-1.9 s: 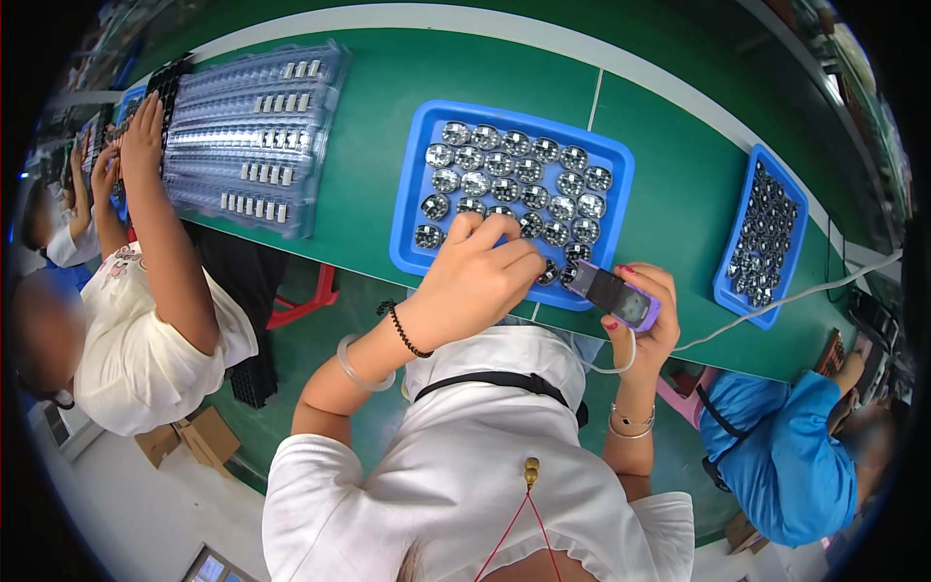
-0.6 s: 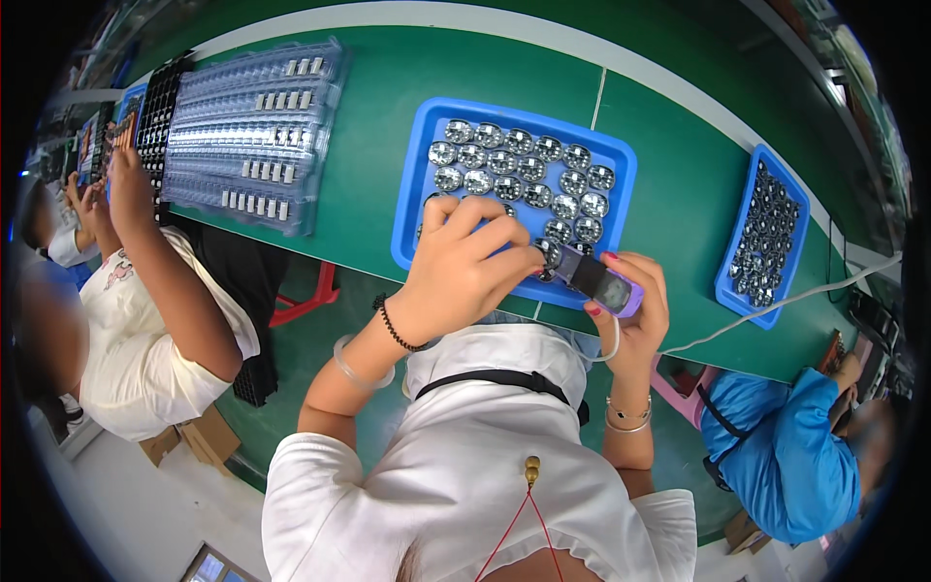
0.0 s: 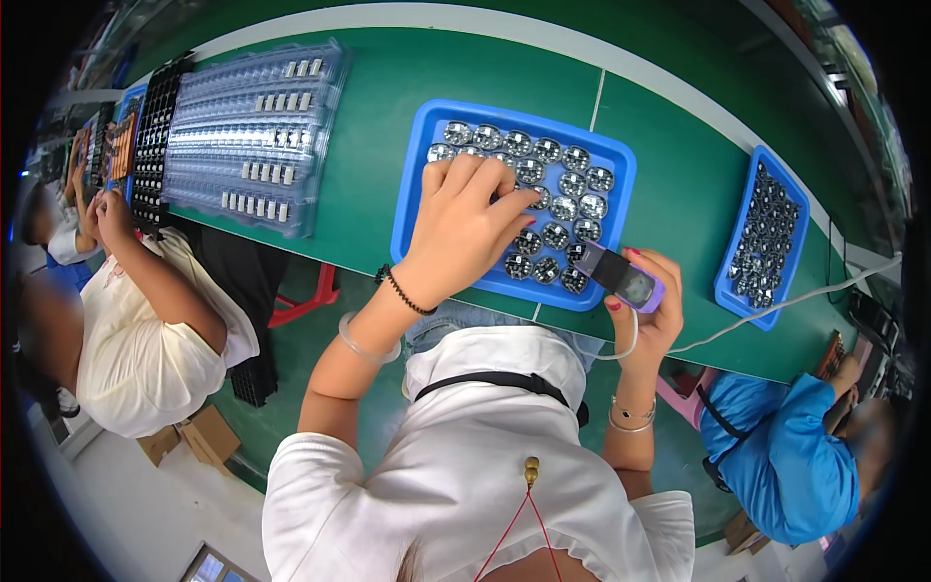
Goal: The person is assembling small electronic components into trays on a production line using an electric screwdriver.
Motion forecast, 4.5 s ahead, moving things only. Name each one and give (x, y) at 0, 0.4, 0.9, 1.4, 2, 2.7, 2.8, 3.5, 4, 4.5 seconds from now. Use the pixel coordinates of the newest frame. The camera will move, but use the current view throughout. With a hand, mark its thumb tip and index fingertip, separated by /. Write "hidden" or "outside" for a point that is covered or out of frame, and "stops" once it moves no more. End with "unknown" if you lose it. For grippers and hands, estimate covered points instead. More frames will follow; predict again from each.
purple handheld tester with cable: (621, 278) (604, 278) (634, 275) (623, 268) (615, 267) (638, 260) (633, 255) (654, 261) (647, 264) (629, 244)
round silver component: (537, 196) (563, 248) (532, 213) stops
round silver component: (529, 170) (529, 170) (529, 170) (529, 170) (575, 231) (540, 191) stops
round silver component: (547, 150) (547, 150) (547, 150) (547, 150) (547, 150) (547, 150) (547, 153) (569, 174) (549, 164) (549, 164)
left hand: (525, 220)/(533, 204) (541, 272)/(555, 265) (522, 231)/(528, 223) (524, 189)/(526, 177) (555, 255)/(565, 242) (535, 172)/(542, 154) (535, 168)/(545, 155) (552, 188)/(554, 184) (525, 167)/(528, 146) (514, 180)/(514, 159)
right hand: (598, 298)/(629, 256) (578, 292)/(608, 251) (614, 296)/(645, 251) (602, 288)/(633, 245) (592, 284)/(625, 243) (617, 279)/(646, 239) (611, 275)/(643, 234) (629, 282)/(667, 239) (626, 283)/(658, 242) (603, 267)/(638, 221)

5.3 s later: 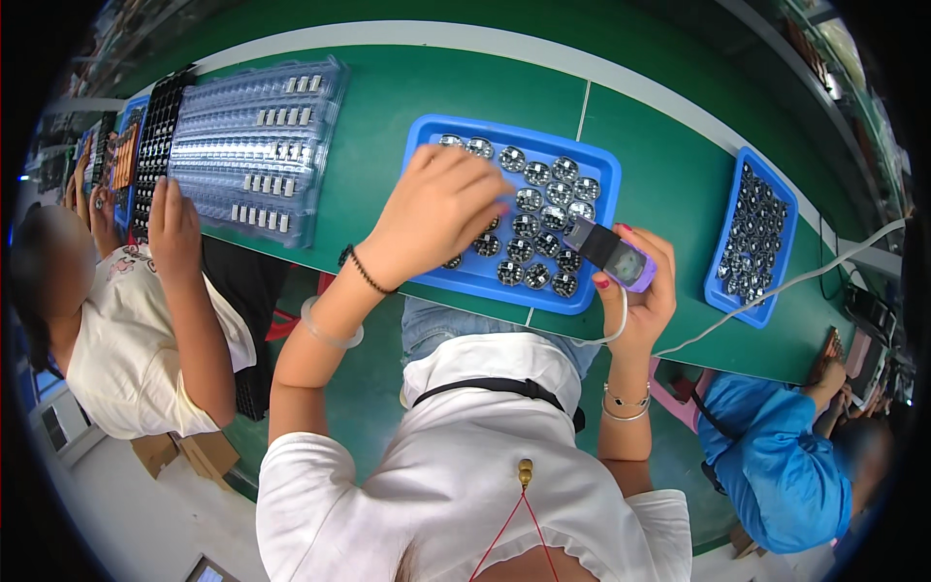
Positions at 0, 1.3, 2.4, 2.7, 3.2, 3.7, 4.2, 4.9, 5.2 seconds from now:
purple handheld tester with cable: (611, 255) (620, 241) (591, 248) (591, 252) (592, 257) (600, 240) (595, 244) (588, 250) (583, 252)
round silver component: (480, 148) (477, 152) (525, 204) (540, 222) (546, 225) (489, 164) (483, 152) stops
round silver component: (451, 143) (451, 143) (451, 143) (451, 143) (451, 143) (448, 144) (446, 144) (498, 190) (527, 216)
left hand: (495, 209)/(500, 197) (489, 167)/(494, 149) (519, 245)/(541, 221) (520, 240)/(529, 217) (526, 248)/(532, 234) (478, 185)/(484, 176) (452, 160)/(458, 141) (517, 243)/(539, 233) (500, 239)/(516, 228)
right hand: (584, 276)/(619, 230) (601, 262)/(630, 220) (557, 269)/(594, 218) (560, 276)/(595, 224) (563, 273)/(596, 227) (574, 263)/(609, 222) unknown

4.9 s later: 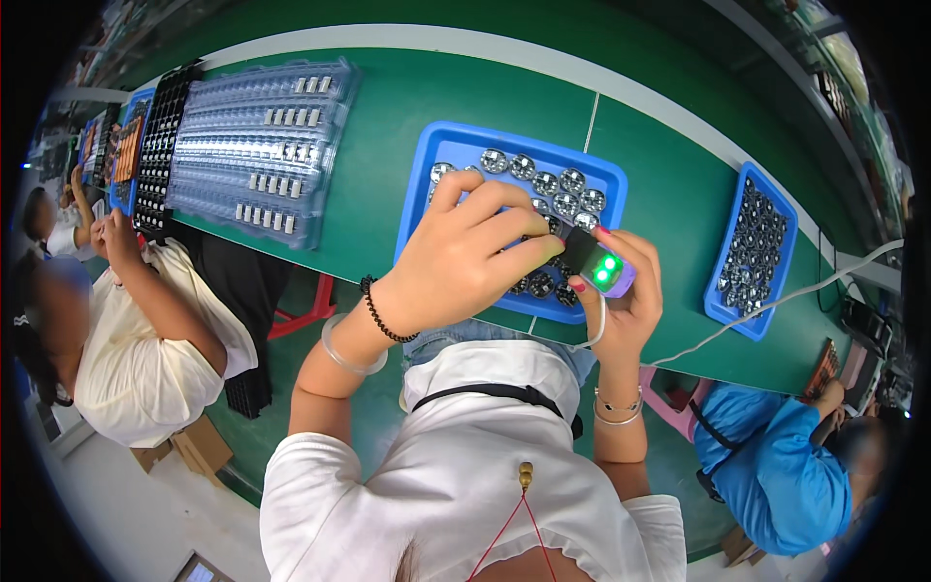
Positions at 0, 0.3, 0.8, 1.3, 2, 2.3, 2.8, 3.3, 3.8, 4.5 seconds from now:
purple handheld tester with cable: (596, 262) (592, 264) (622, 262) (602, 264) (604, 264) (620, 265) (589, 266) (576, 274) (597, 268) (589, 266)
round silver component: (512, 200) (540, 227) (459, 150) stops
round silver component: (472, 179) (472, 179) (472, 179) (477, 180) (544, 223) (519, 189) stops
round silver component: (489, 202) (489, 202) (489, 202) (489, 202) (489, 202) (489, 201) (489, 201) (540, 248) (491, 181) (487, 191)
left hand: (527, 253)/(550, 244) (511, 248)/(528, 238) (447, 161)/(452, 150) (458, 189)/(465, 183) (517, 239)/(528, 227) (508, 204)/(515, 193) (478, 219)/(482, 207) (519, 269)/(528, 256) (485, 201)/(489, 189) (480, 208)/(482, 201)
right hand: (560, 279)/(596, 233) (563, 288)/(602, 240) (607, 285)/(637, 242) (582, 288)/(614, 242) (568, 289)/(606, 243) (603, 289)/(634, 245) (564, 286)/(597, 243) (546, 290)/(575, 246) (577, 290)/(608, 248) (570, 289)/(598, 247)

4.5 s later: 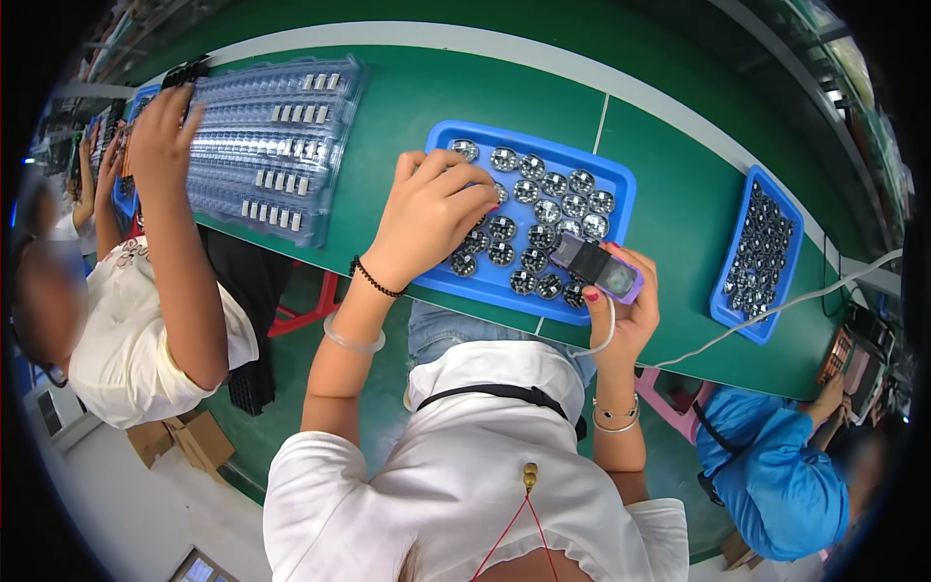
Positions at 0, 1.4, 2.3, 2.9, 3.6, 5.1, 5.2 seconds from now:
purple handheld tester with cable: (598, 268) (609, 256) (534, 264) (559, 271) (539, 275) (554, 308) (540, 302)
round silver component: hidden hidden (502, 234) (515, 248) (493, 253) hidden hidden
left hand: (489, 207)/(491, 201) (461, 188)/(464, 184) (483, 254)/(490, 245) (501, 274)/(529, 226) (478, 282)/(486, 265) (496, 312)/(504, 291) (482, 306)/(488, 292)
right hand: (579, 290)/(607, 249) (595, 276)/(622, 234) (523, 282)/(538, 239) (543, 303)/(577, 246) (518, 298)/(541, 250) (529, 324)/(554, 280) (517, 331)/(541, 283)

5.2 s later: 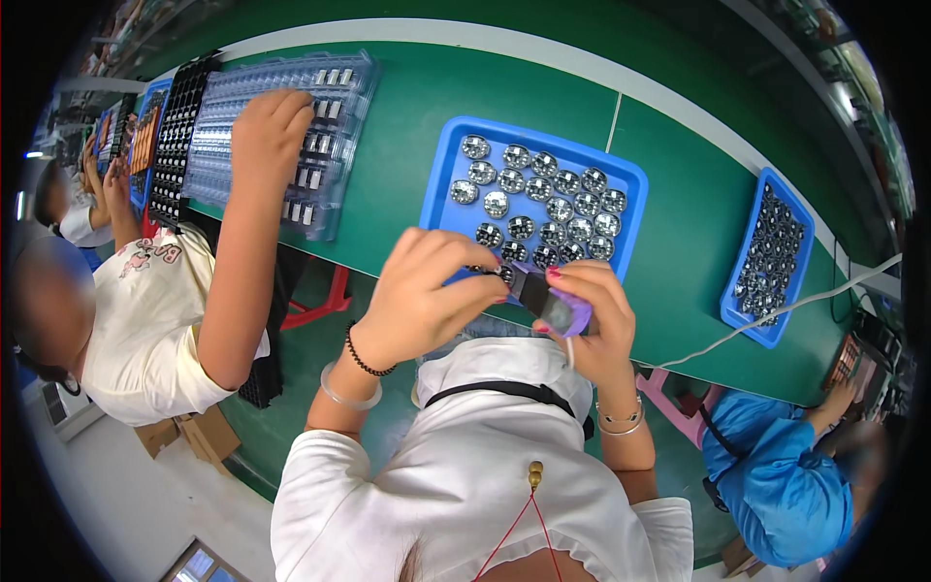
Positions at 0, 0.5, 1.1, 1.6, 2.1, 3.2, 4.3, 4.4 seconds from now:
purple handheld tester with cable: (548, 300) (596, 283) (572, 272) (574, 279) (601, 269) (586, 284) (578, 302) (579, 295)
left hand: (490, 302)/(497, 288) (457, 232)/(461, 214) (485, 222)/(493, 213) (514, 264)/(522, 252) (490, 221)/(494, 210) (535, 271)/(541, 256) (533, 297)/(535, 279) (524, 287)/(525, 273)
right hand: (525, 328)/(550, 280) (573, 308)/(604, 261) (554, 289)/(579, 245) (546, 295)/(577, 250) (581, 290)/(611, 249) (565, 296)/(590, 257) (553, 317)/(581, 277) (555, 315)/(587, 274)

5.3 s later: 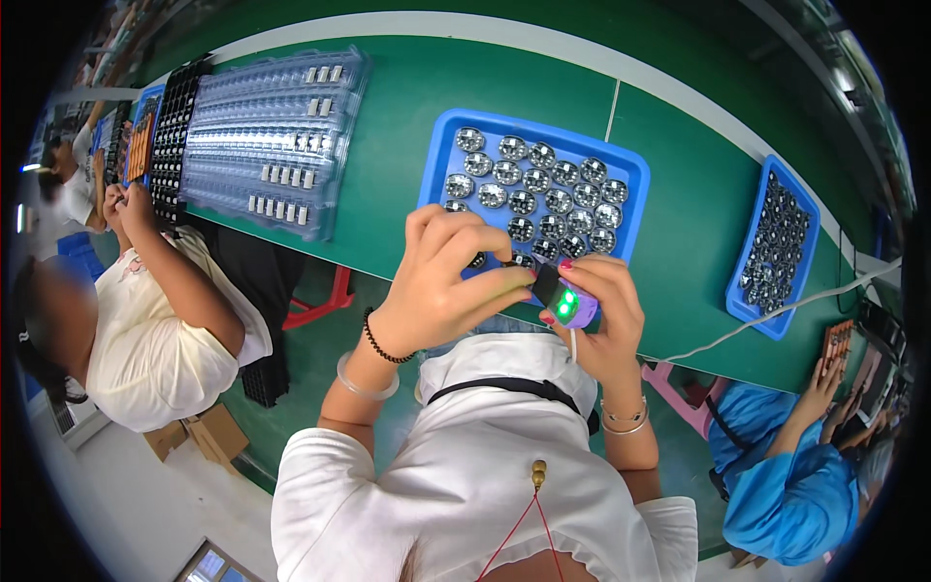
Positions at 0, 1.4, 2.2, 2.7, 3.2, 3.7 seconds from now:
purple handheld tester with cable: (563, 297) (511, 285) (528, 294) (539, 289) (563, 285) (499, 284)
round silver component: hidden (481, 260) (484, 271) (493, 267) (512, 256) hidden
left hand: (517, 295)/(519, 279) (455, 278)/(453, 254) (473, 290)/(478, 252) (480, 290)/(479, 272) (488, 282)/(489, 258) (452, 283)/(452, 266)
right hand: (537, 313)/(562, 270) (509, 305)/(510, 263) (514, 313)/(531, 270) (518, 311)/(540, 268) (534, 312)/(569, 263) (492, 301)/(497, 260)

